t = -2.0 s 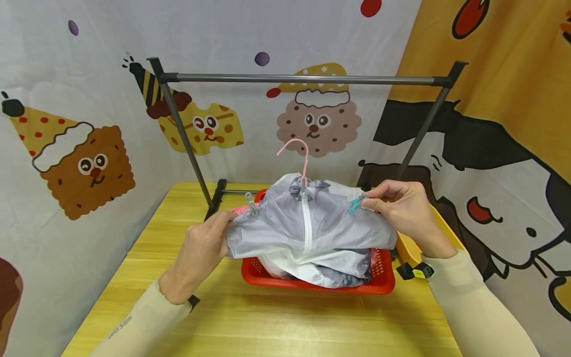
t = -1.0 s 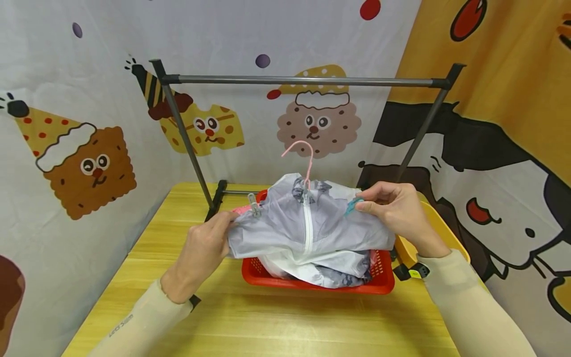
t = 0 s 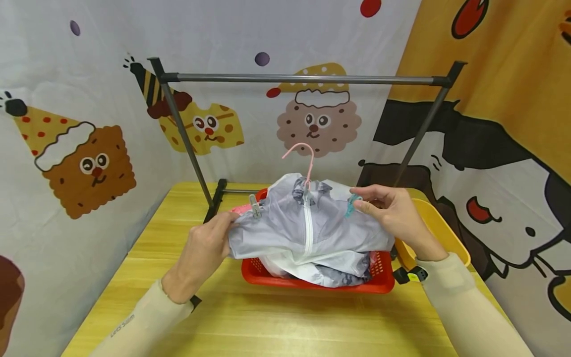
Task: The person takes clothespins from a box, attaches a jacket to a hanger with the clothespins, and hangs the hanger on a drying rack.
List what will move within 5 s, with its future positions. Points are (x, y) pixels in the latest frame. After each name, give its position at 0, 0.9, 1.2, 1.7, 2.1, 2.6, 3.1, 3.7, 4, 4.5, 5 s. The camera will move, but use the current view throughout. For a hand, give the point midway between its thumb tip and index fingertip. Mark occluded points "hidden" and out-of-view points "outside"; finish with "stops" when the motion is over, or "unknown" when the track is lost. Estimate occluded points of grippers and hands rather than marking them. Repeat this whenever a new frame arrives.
light blue clothespin: (352, 205) (354, 204) (355, 204) (357, 204) (358, 205) (359, 206) (364, 203) (368, 200) (372, 197) (381, 192) (382, 191)
left hand: (235, 225) (232, 223) (233, 223) (233, 222) (233, 221) (238, 221) (234, 213) (227, 209) (223, 208) (233, 222) (248, 235)
right hand: (356, 199) (361, 209) (361, 217) (364, 227) (368, 228) (369, 225) (373, 221) (378, 219) (380, 216) (386, 210) (387, 210)

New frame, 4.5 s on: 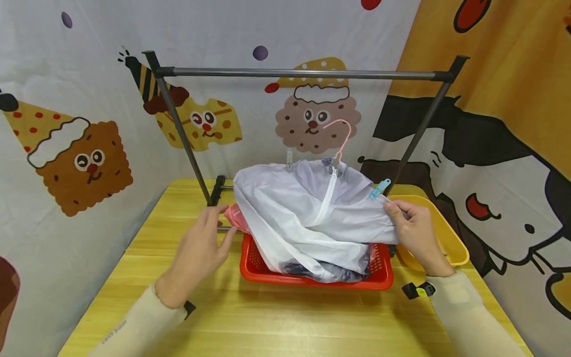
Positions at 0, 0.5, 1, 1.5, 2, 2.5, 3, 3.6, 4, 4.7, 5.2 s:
gray and white jacket on a pink hanger: (312, 216) (313, 215) (314, 215) (315, 214) (313, 214) (311, 213) (309, 212) (305, 211) (303, 210) stops
red plastic basket: (316, 262) (316, 262) (316, 261) (314, 261) (307, 262) (298, 261) (287, 259) (275, 257) (266, 253) (256, 250) (250, 248)
pink jacket on a pale blue hanger: (236, 216) (236, 216) (236, 217) (235, 216) (232, 217) (226, 216) (219, 215) (212, 214) (208, 214) (200, 213) (199, 213)
left hand: (232, 219) (247, 232) (248, 228) (245, 227) (235, 227) (225, 226) unknown

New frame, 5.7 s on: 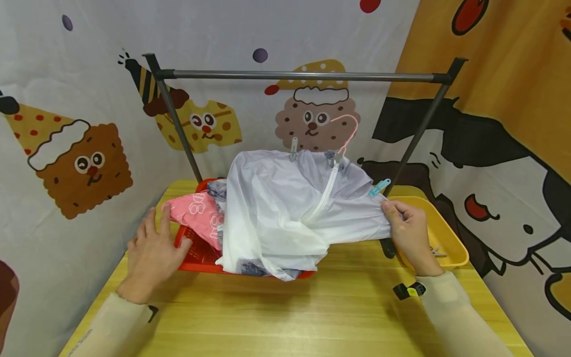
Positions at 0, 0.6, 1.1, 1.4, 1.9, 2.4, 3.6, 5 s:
gray and white jacket on a pink hanger: (300, 208) (299, 208) (298, 207) (302, 201) (308, 198) (311, 199) (323, 193) (359, 193)
light blue clothespin: (379, 187) (379, 188) (378, 188) (383, 184) (386, 183) (384, 185) (393, 180) (422, 172)
pink jacket on a pale blue hanger: (200, 214) (199, 214) (231, 218) stops
left hand: (177, 222) (175, 220) (211, 216) (236, 218) (239, 208) (250, 219) (261, 197) (317, 212)
right hand: (384, 206) (383, 207) (383, 206) (387, 200) (389, 197) (388, 198) (396, 196) (425, 190)

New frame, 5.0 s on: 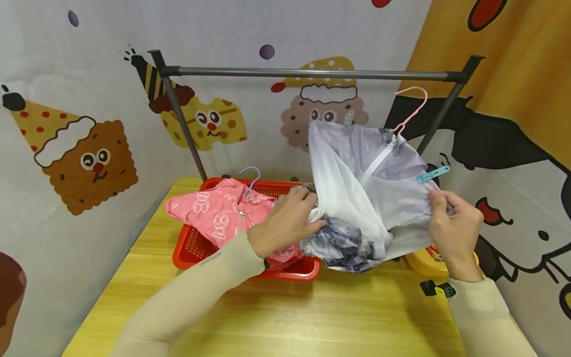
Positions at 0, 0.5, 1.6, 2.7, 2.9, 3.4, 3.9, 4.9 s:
gray and white jacket on a pink hanger: (367, 194) (364, 194) (365, 196) (379, 187) (378, 191) (375, 190) (377, 189) (380, 186)
light blue clothespin: (433, 175) (431, 173) (432, 175) (438, 173) (438, 173) (440, 174) (445, 175) (456, 172)
left hand: (322, 213) (312, 212) (304, 215) (349, 190) (345, 210) (329, 200) (316, 205) (254, 168)
right hand: (435, 192) (433, 192) (433, 193) (442, 192) (442, 193) (444, 193) (449, 194) (457, 193)

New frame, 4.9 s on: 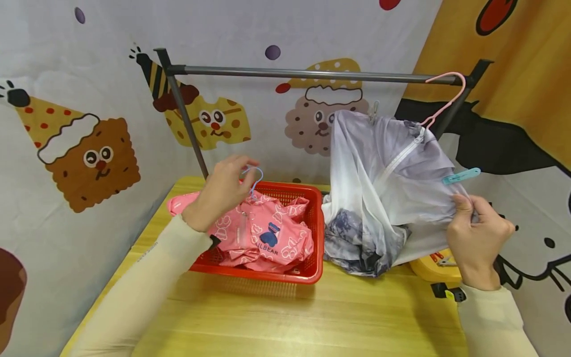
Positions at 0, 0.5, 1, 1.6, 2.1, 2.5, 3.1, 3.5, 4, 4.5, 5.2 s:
gray and white jacket on a pink hanger: (385, 189) (384, 189) (384, 188) (391, 178) (387, 173) (384, 177) (381, 186) stops
light blue clothespin: (462, 177) (463, 175) (462, 173) (471, 160) (465, 147) (457, 146) (453, 154) (451, 159) stops
left hand: (258, 168) (195, 132) (192, 129) (196, 136) stops
right hand: (463, 198) (465, 197) (465, 195) (472, 182) (468, 170) (462, 166) (461, 174) (458, 180) (453, 183) (465, 181) (469, 182)

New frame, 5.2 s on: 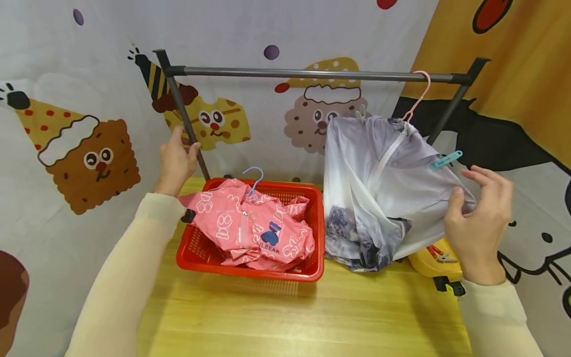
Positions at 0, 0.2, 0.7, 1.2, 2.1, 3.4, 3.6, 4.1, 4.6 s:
pink jacket on a pale blue hanger: (252, 225) (252, 225) (252, 225) (252, 225) (252, 225) (257, 223) (257, 221) (260, 218) (261, 215)
left hand: (196, 137) (195, 137) (197, 149) (199, 164) (214, 200) (215, 182) (213, 178) (207, 170) (205, 165)
right hand: (467, 179) (457, 184) (406, 198) (370, 214) (333, 235) (314, 227) (312, 225) (316, 215) (318, 207)

